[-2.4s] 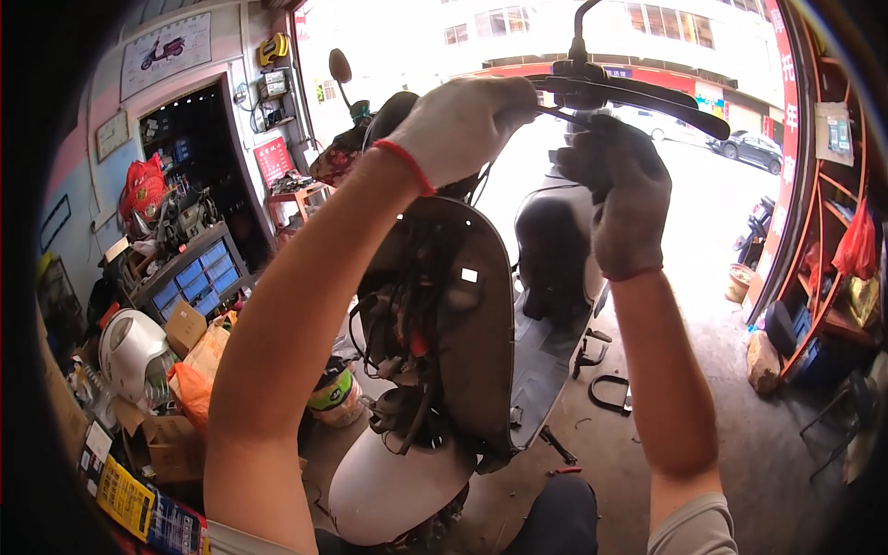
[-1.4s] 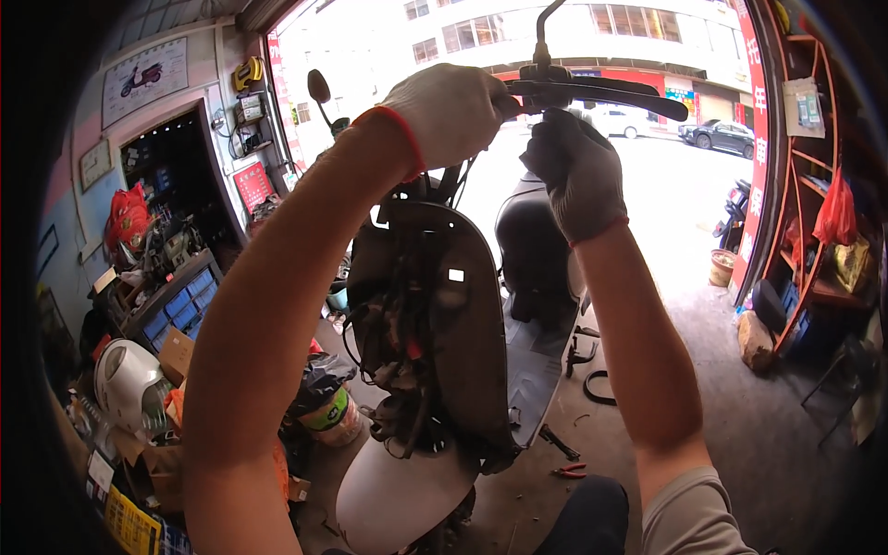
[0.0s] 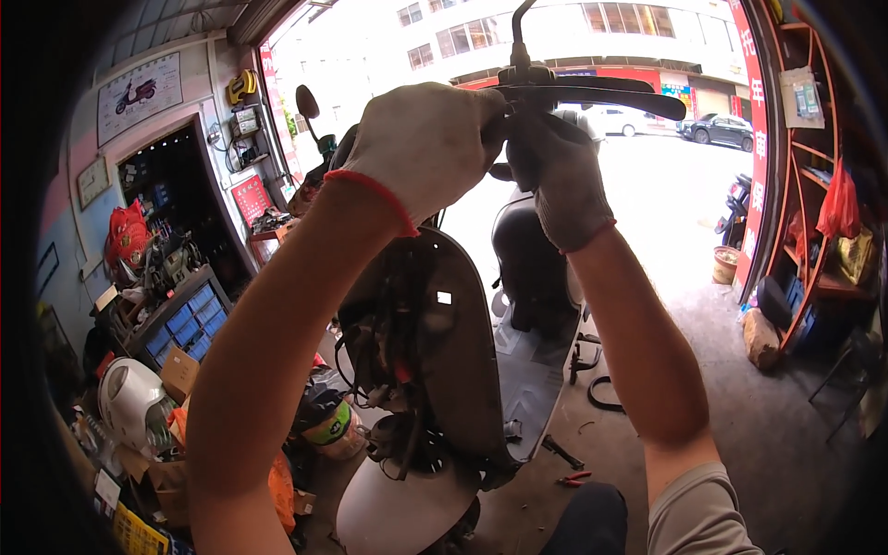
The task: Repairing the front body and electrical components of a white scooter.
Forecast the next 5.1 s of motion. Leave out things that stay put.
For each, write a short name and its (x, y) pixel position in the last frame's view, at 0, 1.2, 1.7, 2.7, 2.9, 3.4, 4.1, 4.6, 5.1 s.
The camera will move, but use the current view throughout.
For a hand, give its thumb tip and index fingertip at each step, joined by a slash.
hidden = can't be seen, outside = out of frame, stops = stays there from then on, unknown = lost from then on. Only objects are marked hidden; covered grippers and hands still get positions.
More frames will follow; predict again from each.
black brake cable: (497, 119) hidden hidden (476, 104) (474, 104) (478, 102) (491, 97) (486, 95) (474, 100)
left hand: (490, 129)/(482, 123) (510, 104)/(491, 103) (505, 106)/(489, 107) (466, 83)/(475, 75) (456, 92)/(475, 81) (459, 104)/(479, 91) (474, 112)/(474, 90) (475, 92)/(474, 88) (432, 128)/(433, 111)
right hand: (521, 113)/(501, 134) (553, 96)/(548, 82) (548, 98)/(533, 76) (538, 99)/(525, 74) (543, 104)/(529, 77) (545, 103)/(533, 78) (543, 97)/(530, 75) (537, 89)/(523, 58) (553, 93)/(559, 74)

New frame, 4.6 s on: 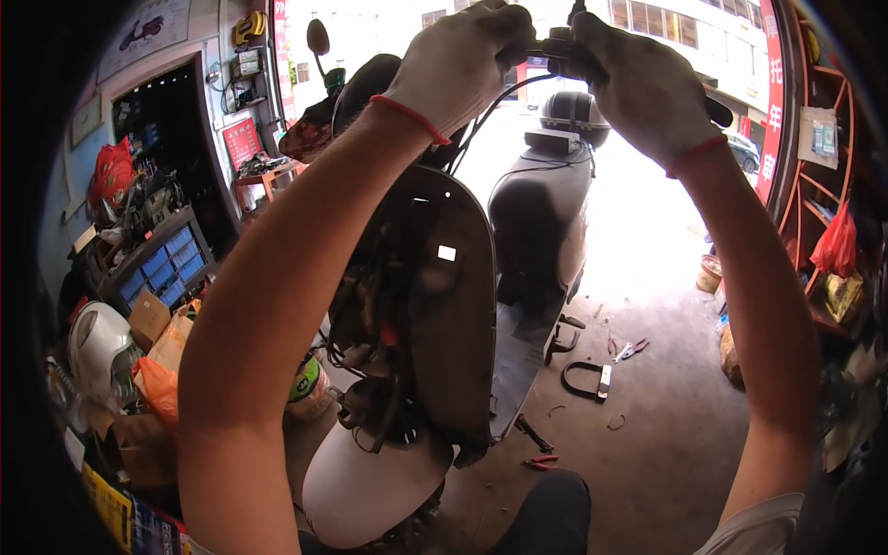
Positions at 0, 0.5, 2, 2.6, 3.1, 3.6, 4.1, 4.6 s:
black brake lever: (660, 78) (655, 77) hidden hidden (657, 77) (625, 72) (646, 80) (689, 77)
black brake cable: (522, 54) (503, 60) hidden hidden (492, 75) stops
left hand: (521, 44)/(520, 39) (464, 73)/(466, 57) (339, 356)/(342, 347) (339, 347)/(341, 344) (344, 351)/(344, 344) (350, 380)/(349, 371) (366, 403)/(359, 389) (309, 325)/(305, 312)
right hand: (585, 55)/(576, 23) (601, 63)/(608, 47) unknown

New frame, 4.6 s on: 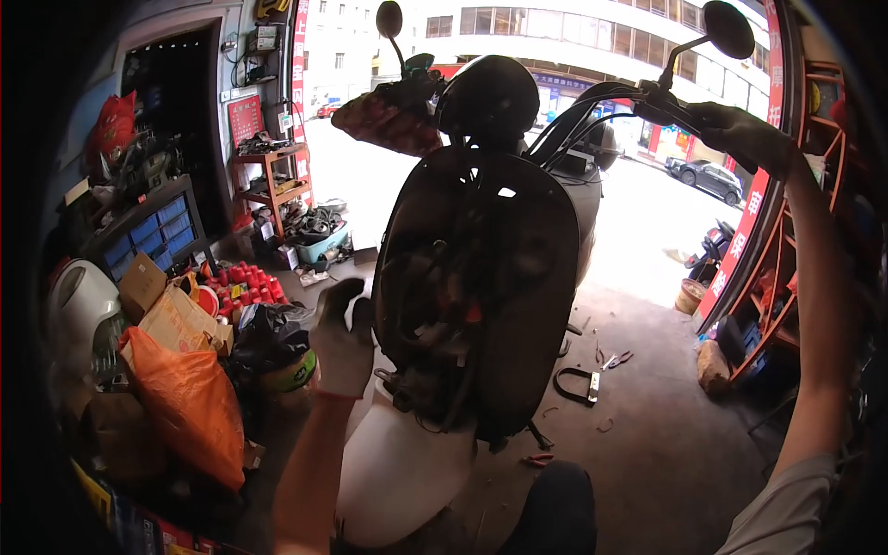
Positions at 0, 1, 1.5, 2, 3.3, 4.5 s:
black brake lever: (708, 129) (692, 130) (678, 161) (670, 193) (670, 207) (667, 207)
black brake cable: (601, 100) (601, 100) (601, 100) (601, 100) (572, 140) (561, 169)
left hand: (349, 307)/(343, 292) (447, 232)/(433, 212) (448, 247)/(435, 237) (565, 163)/(569, 187) (588, 120)/(589, 131) (596, 244)/(599, 266)
right hand: (676, 125)/(665, 111) (682, 123)/(668, 114) (682, 174)/(677, 119) (663, 176)/(659, 158) (662, 186)/(662, 167) (660, 176)/(659, 169)

